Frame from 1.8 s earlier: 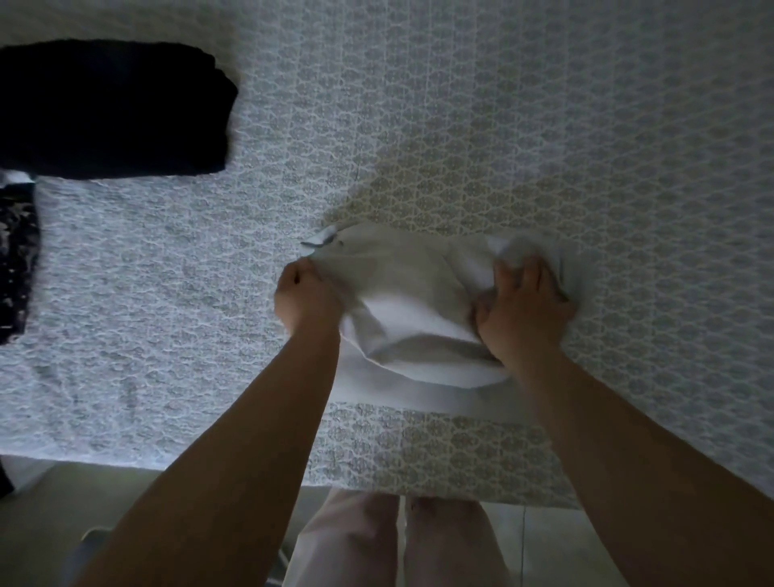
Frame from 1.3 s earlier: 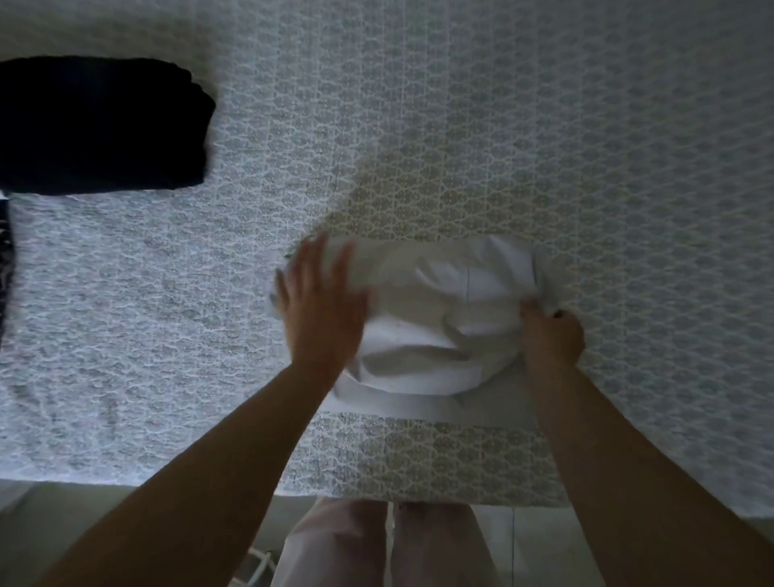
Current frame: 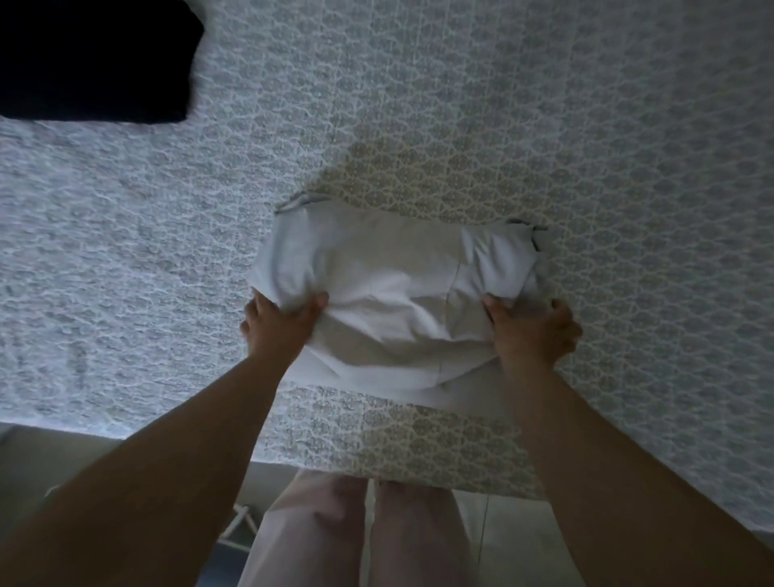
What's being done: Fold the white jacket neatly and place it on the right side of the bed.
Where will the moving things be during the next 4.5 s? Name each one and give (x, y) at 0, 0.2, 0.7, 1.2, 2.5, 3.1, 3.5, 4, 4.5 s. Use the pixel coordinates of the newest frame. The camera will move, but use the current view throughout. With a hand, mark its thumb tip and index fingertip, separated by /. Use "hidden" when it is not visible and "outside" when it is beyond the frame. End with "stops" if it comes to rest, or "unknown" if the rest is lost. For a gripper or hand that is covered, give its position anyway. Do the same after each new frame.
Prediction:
white jacket: (405, 305) (401, 308) (244, 297) outside outside outside outside outside outside
left hand: (325, 295)/(258, 286) (320, 290)/(282, 302) (69, 284)/(81, 320) outside outside outside outside outside outside
right hand: (486, 296)/(548, 306) (480, 296)/(521, 317) (361, 266)/(408, 306) outside/(17, 292) outside outside outside/(2, 183) outside outside

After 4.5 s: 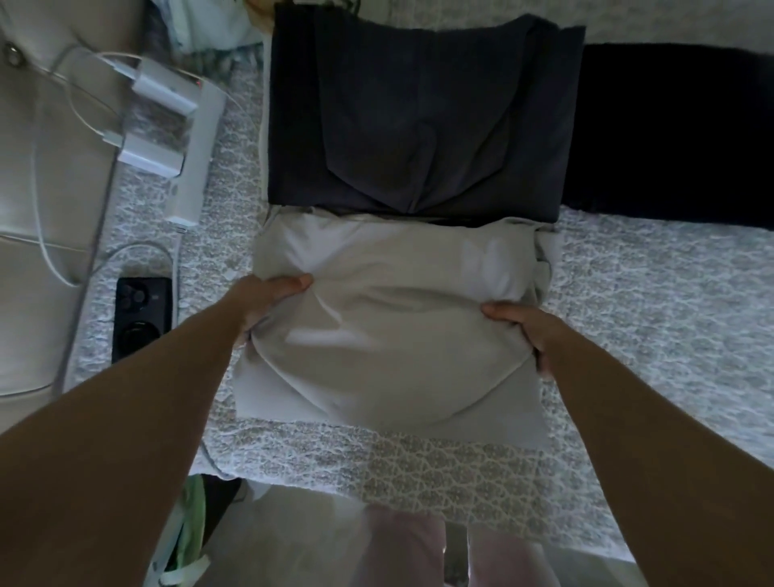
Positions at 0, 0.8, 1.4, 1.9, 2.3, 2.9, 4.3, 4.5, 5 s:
white jacket: (397, 327) (554, 379) outside outside outside outside outside outside outside
left hand: (314, 279)/(291, 286) (438, 277)/(351, 261) outside outside outside outside outside outside outside
right hand: (477, 311)/(477, 316) (674, 358)/(669, 344) outside outside outside outside outside outside outside

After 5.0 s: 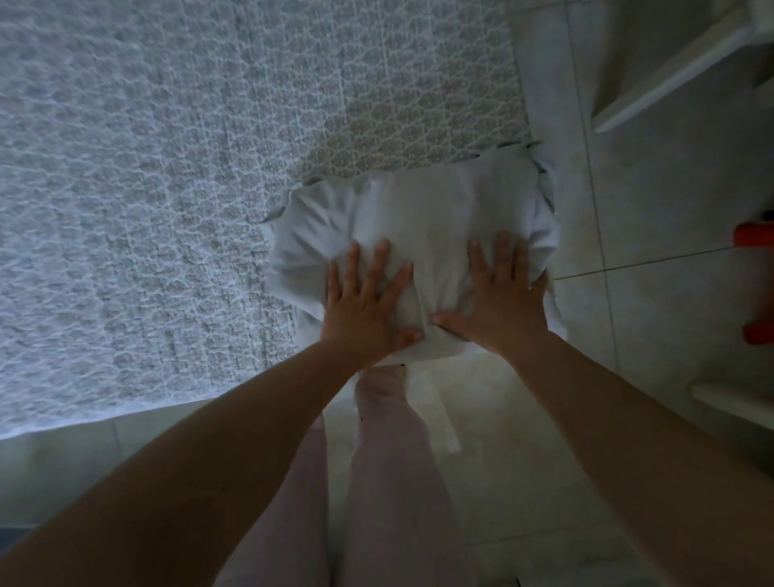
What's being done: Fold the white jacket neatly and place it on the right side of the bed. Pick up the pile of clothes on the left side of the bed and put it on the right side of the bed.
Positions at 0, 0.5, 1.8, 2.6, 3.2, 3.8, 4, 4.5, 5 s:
white jacket: (417, 252) (439, 281) stops
left hand: (418, 332)/(407, 259) (273, 315)/(261, 257) outside outside outside outside outside outside outside
right hand: (429, 313)/(477, 236) (328, 296)/(332, 238) outside outside outside outside outside outside outside

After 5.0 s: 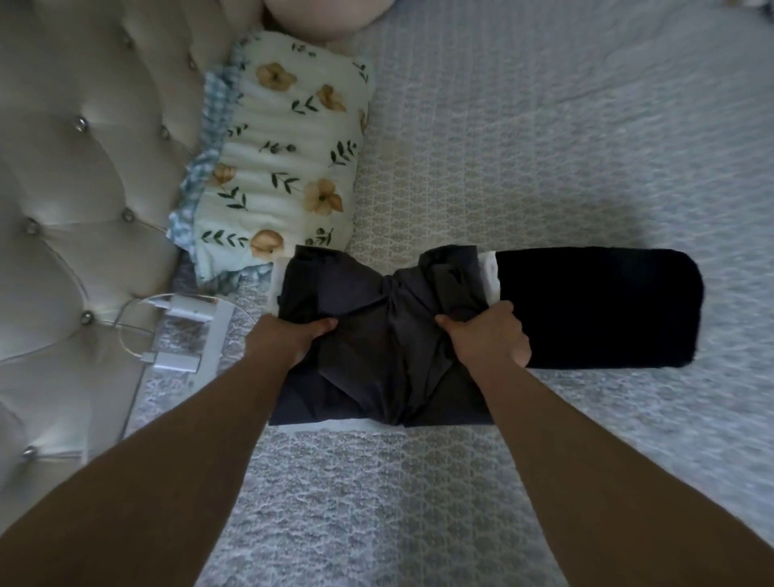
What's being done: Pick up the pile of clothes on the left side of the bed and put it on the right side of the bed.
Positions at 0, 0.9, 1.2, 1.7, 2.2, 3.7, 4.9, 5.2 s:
dark gray and white folded clothes stack: (387, 341) outside outside outside outside outside outside outside
left hand: (336, 318)/(284, 324) outside outside unknown

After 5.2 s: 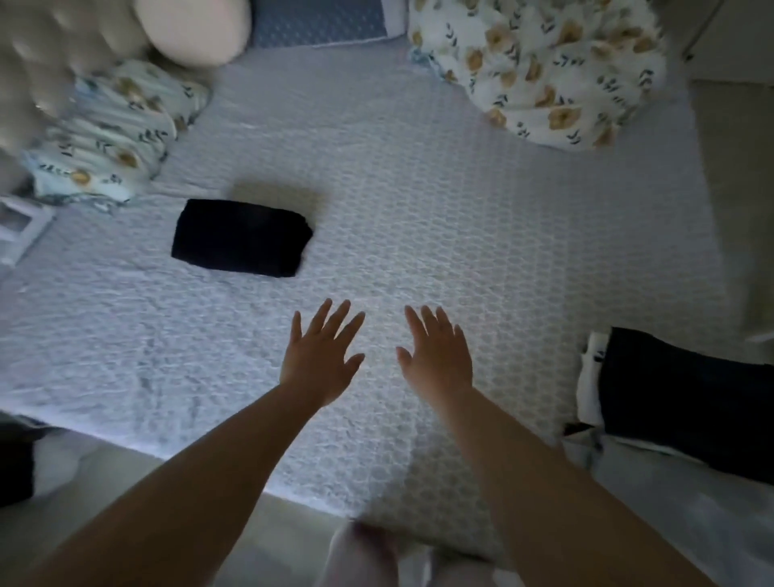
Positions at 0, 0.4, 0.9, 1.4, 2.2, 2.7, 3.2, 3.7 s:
black folded garment: (241, 237) (241, 237) (241, 237) (244, 239) (252, 266) (273, 342) (441, 399) (647, 428)
left hand: (365, 349)/(361, 306) (263, 341)/(251, 298) (206, 265)/(207, 238) (220, 240)/(221, 221) (219, 240)/(221, 255) (240, 311)/(235, 324) (398, 369)/(383, 376) (630, 393)/(582, 391)
right hand: (398, 340)/(411, 300) (298, 340)/(309, 302) (239, 267)/(255, 247) (258, 232)/(287, 223) (260, 253)/(280, 273) (289, 331)/(309, 355) (487, 394)/(505, 418) (752, 447)/(744, 474)

